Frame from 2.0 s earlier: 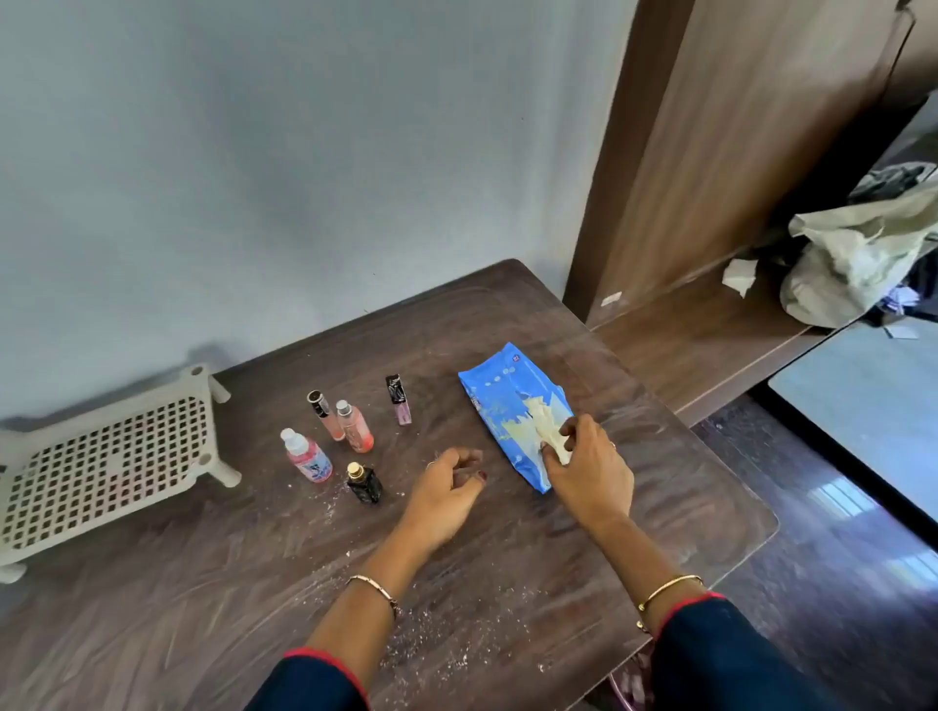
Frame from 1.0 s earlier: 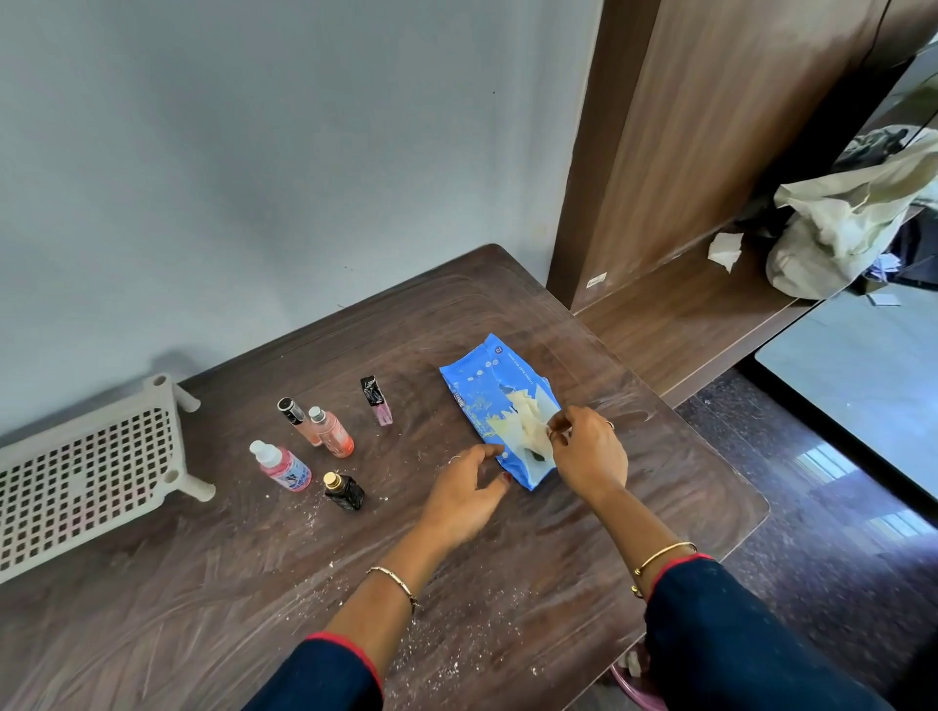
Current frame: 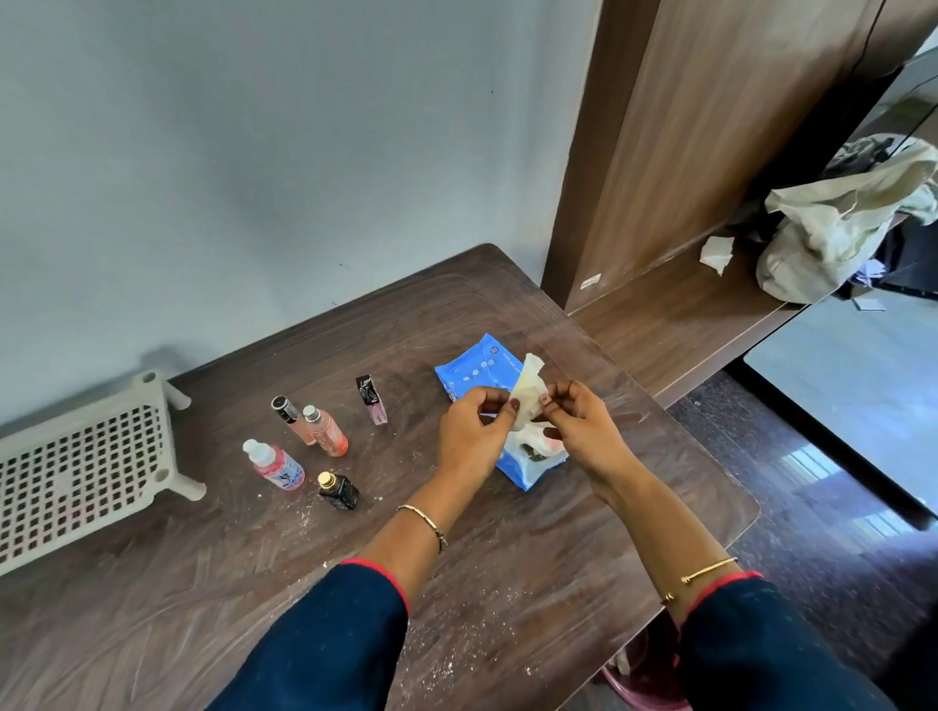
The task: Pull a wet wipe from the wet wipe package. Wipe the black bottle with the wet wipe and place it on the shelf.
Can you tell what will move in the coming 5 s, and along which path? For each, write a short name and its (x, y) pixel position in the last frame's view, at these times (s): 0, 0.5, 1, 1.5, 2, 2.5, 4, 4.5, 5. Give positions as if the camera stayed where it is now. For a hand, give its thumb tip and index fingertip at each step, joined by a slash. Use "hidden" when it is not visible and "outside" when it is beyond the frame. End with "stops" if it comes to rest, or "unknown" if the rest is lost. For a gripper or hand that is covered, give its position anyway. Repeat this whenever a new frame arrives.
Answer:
white wet wipe: (528, 391) (455, 436) (353, 482) (400, 484) (413, 482) (338, 467) (264, 616) (233, 567) (319, 578)
black bottle with gold top: (337, 491) (337, 491) (337, 491) (337, 491) (340, 496) (349, 504) (284, 557) (289, 557) (320, 545)
left hand: (516, 401)/(511, 399) (433, 435)/(434, 416) (324, 479)/(314, 462) (318, 486)/(313, 462) (332, 486)/(334, 470) (312, 477)/(304, 475) (222, 541)/(228, 536) (216, 537)/(234, 525) (265, 543)/(276, 528)
right hand: (542, 398)/(537, 399) (464, 423)/(454, 426) (341, 471)/(334, 466) (401, 487)/(399, 482) (417, 489)/(415, 468) (360, 468)/(334, 462) (289, 608)/(267, 599) (258, 554)/(230, 560) (335, 574)/(312, 574)

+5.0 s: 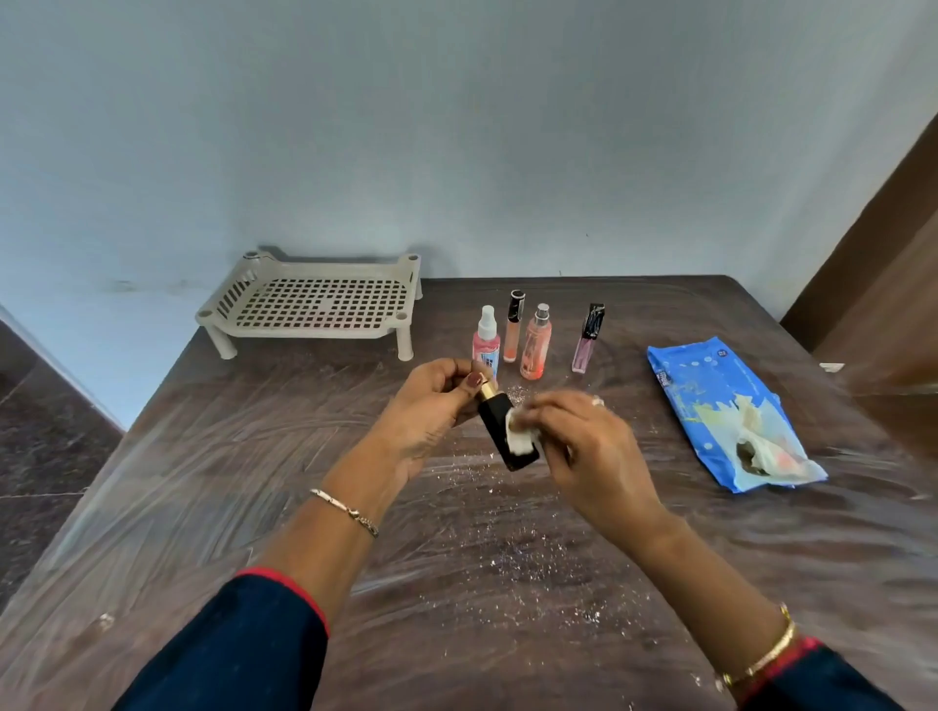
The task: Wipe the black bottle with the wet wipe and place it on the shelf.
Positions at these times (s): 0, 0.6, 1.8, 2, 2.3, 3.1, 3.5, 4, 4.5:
white wet wipe: (519, 431) (522, 461) (511, 477) (501, 449) (491, 476) (502, 529) (493, 450) (490, 533) (518, 439)
black bottle with gold top: (507, 427) (517, 456) (496, 499) (489, 483) (469, 473) (458, 471) (474, 491) (456, 479) (515, 477)
left hand: (482, 381)/(495, 375) (496, 400)/(510, 391) (480, 437)/(497, 410) (472, 419)/(486, 400) (451, 413)/(461, 396) (437, 421)/(443, 400) (450, 433)/(461, 420) (427, 435)/(437, 402) (475, 447)/(491, 424)
right hand: (533, 437)/(516, 422) (547, 457)/(523, 455) (533, 476)/(507, 480) (518, 446)/(491, 444) (510, 468)/(484, 475) (520, 512)/(493, 518) (491, 461)/(473, 440) (483, 529)/(486, 497) (493, 494)/(518, 438)

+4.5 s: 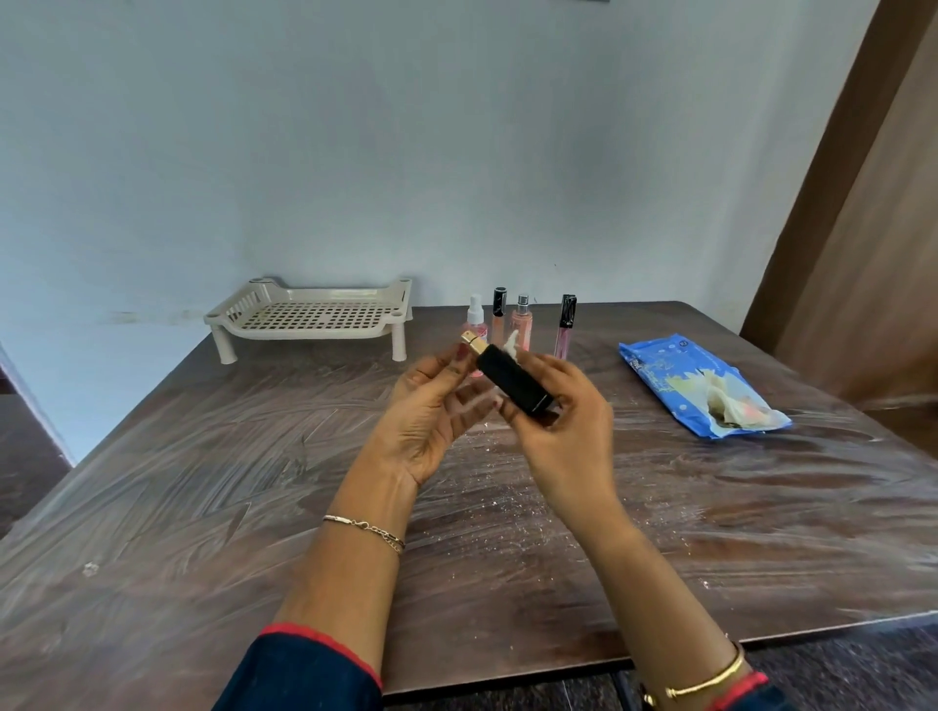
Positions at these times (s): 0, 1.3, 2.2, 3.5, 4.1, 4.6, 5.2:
white wet wipe: (511, 352) (481, 377) (466, 414) (465, 399) (458, 370) (480, 349) (494, 339)
black bottle with gold top: (511, 377) (476, 349) (447, 359) (463, 368) (460, 367) (476, 365) (494, 376)
left hand: (473, 364)/(486, 353) (471, 372)/(487, 344) (439, 356)/(480, 349) (452, 355)/(495, 367) (448, 362)/(489, 357) (464, 353)/(503, 347) (494, 358)/(514, 361)
right hand: (492, 406)/(512, 352) (499, 391)/(486, 369) (485, 421)/(467, 410) (489, 417)/(467, 402) (479, 378)/(462, 361) (504, 377)/(488, 347) (501, 322)/(511, 336)

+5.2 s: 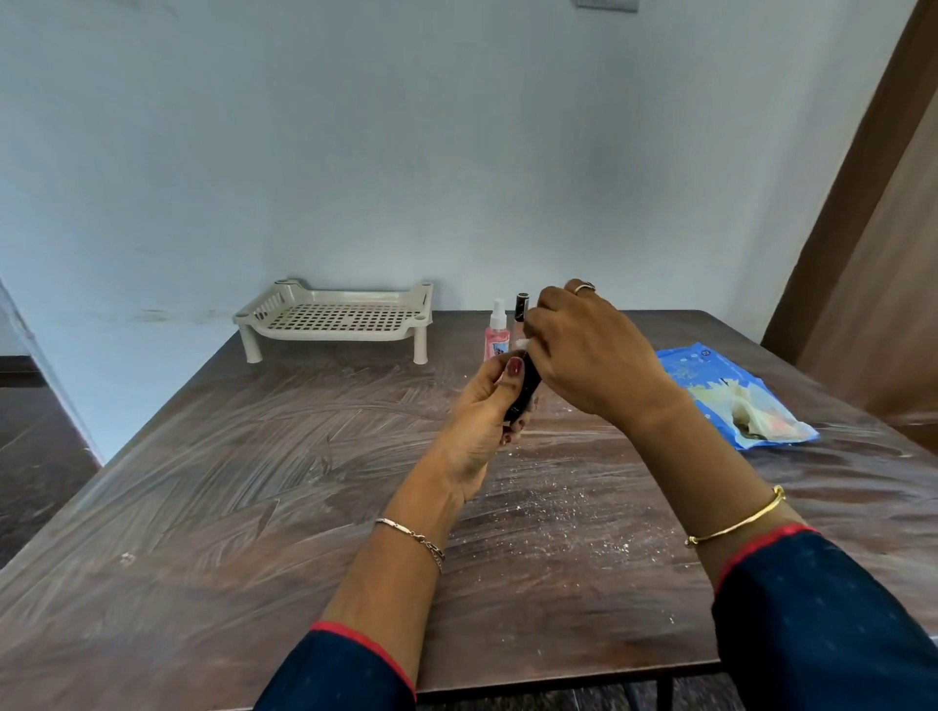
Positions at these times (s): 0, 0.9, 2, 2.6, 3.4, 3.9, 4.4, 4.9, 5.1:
white wet wipe: (522, 344) hidden (482, 384) (477, 379) (490, 378) (494, 361) (501, 426) (502, 379) (507, 401)
black bottle with gold top: (522, 381) (512, 372) (492, 378) (488, 378) (480, 372) (479, 371) (476, 380) (496, 379) (492, 381)
left hand: (523, 363)/(542, 367) (507, 363)/(528, 345) (433, 346)/(512, 349) (453, 351)/(507, 357) (469, 364)/(500, 355) (477, 367)/(505, 358) (464, 366)/(500, 368) (490, 371)/(509, 366) (480, 368)/(504, 365)
right hand: (531, 328)/(539, 342) (529, 380)/(512, 341) (511, 432)/(494, 406) (500, 414)/(490, 397) (498, 388)/(481, 372) (504, 371)/(487, 340) (505, 433)/(490, 416) (497, 414)/(491, 357) (515, 415)/(496, 386)

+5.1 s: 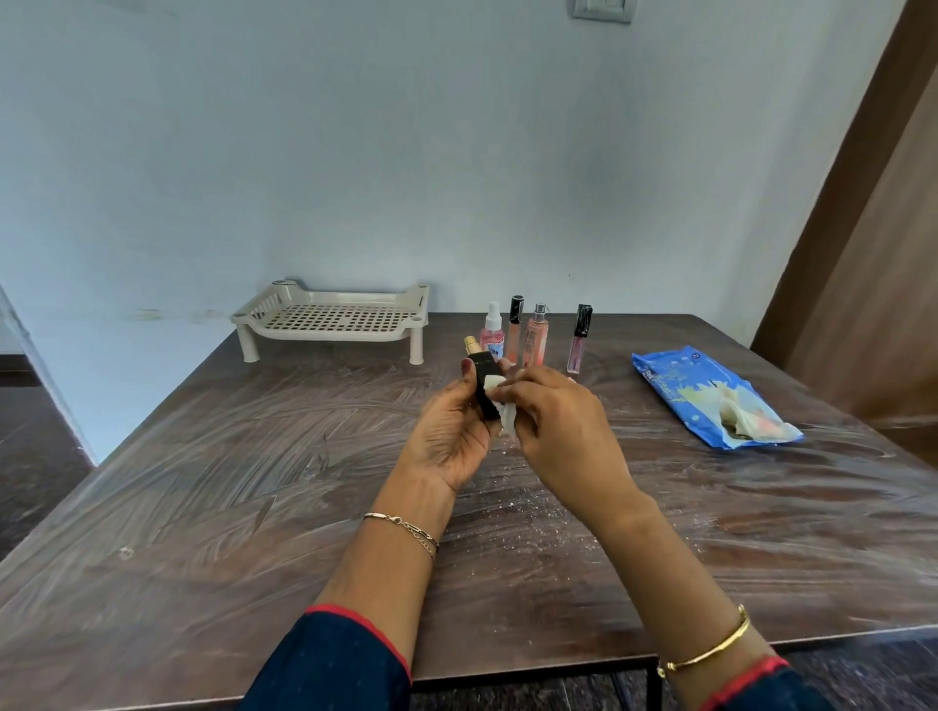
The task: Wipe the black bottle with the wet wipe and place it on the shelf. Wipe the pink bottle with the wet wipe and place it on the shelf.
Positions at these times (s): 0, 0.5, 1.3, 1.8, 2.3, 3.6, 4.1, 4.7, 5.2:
white wet wipe: (501, 400) (531, 398) (522, 382) (534, 406) (529, 401) (458, 321) (455, 329) (524, 347) (544, 354)
black bottle with gold top: (487, 381) (492, 375) (484, 367) (491, 365) (496, 362) (385, 300) (387, 306) stops
left hand: (475, 368)/(499, 366) (480, 368)/(506, 359) (480, 362)/(474, 346) (505, 365)/(486, 332) (514, 367)/(493, 336) (403, 292)/(379, 282) (405, 297)/(369, 282) (478, 277)/(485, 264) (495, 307)/(497, 300)
right hand: (509, 413)/(491, 386) (542, 394)/(524, 376) (501, 402)/(506, 381) (512, 403)/(517, 401) (508, 397)/(510, 393) (450, 322)/(454, 316) (445, 331)/(451, 322) (518, 350)/(524, 342) (537, 358)/(543, 348)

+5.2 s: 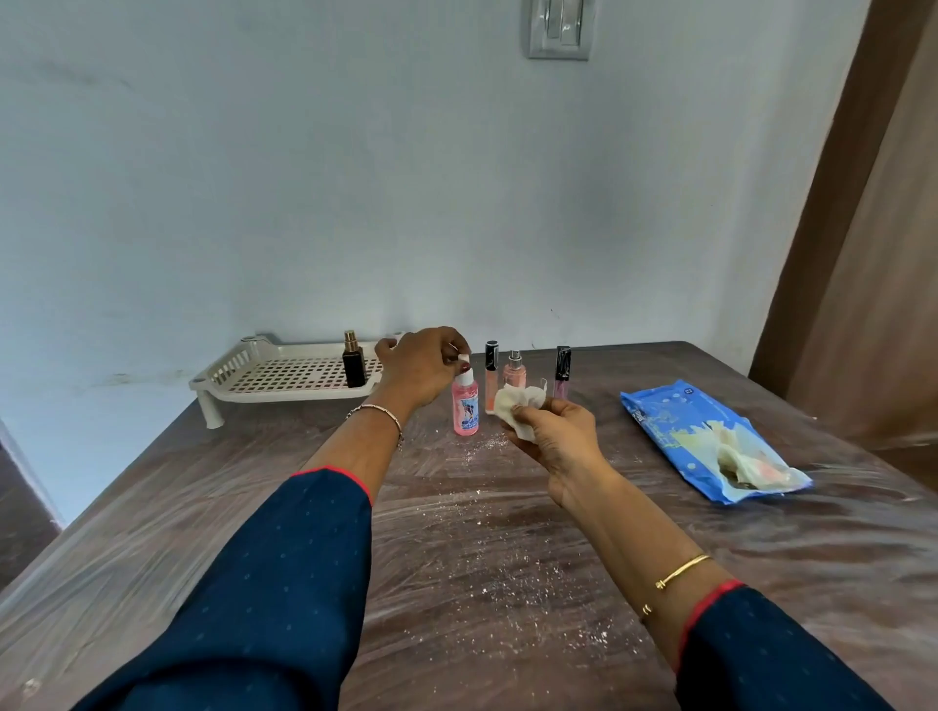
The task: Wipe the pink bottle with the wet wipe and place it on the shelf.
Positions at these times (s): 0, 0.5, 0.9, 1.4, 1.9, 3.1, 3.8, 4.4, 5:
white wet wipe: (517, 408) (528, 435) (533, 503) (490, 553) (460, 585) (458, 603) (468, 576) (488, 543) (495, 607)
pink spray bottle with white cap: (465, 400) (458, 475) (468, 596) (474, 607) (470, 585) (475, 574) (490, 578) (505, 595) (505, 571)
left hand: (464, 358)/(466, 350) (453, 400)/(450, 389) (462, 471)/(459, 463) (490, 495)/(482, 472) (488, 485)/(480, 468) (496, 477)/(481, 468) (511, 473)/(481, 469) (526, 480)/(482, 474) (506, 475)/(488, 464)
right hand: (509, 413)/(516, 401) (522, 447)/(526, 434) (548, 494)/(537, 496) (514, 563)/(494, 521) (518, 601)/(485, 581) (504, 619)/(471, 597) (515, 590)/(479, 565) (520, 561)/(493, 532) (533, 618)/(492, 595)

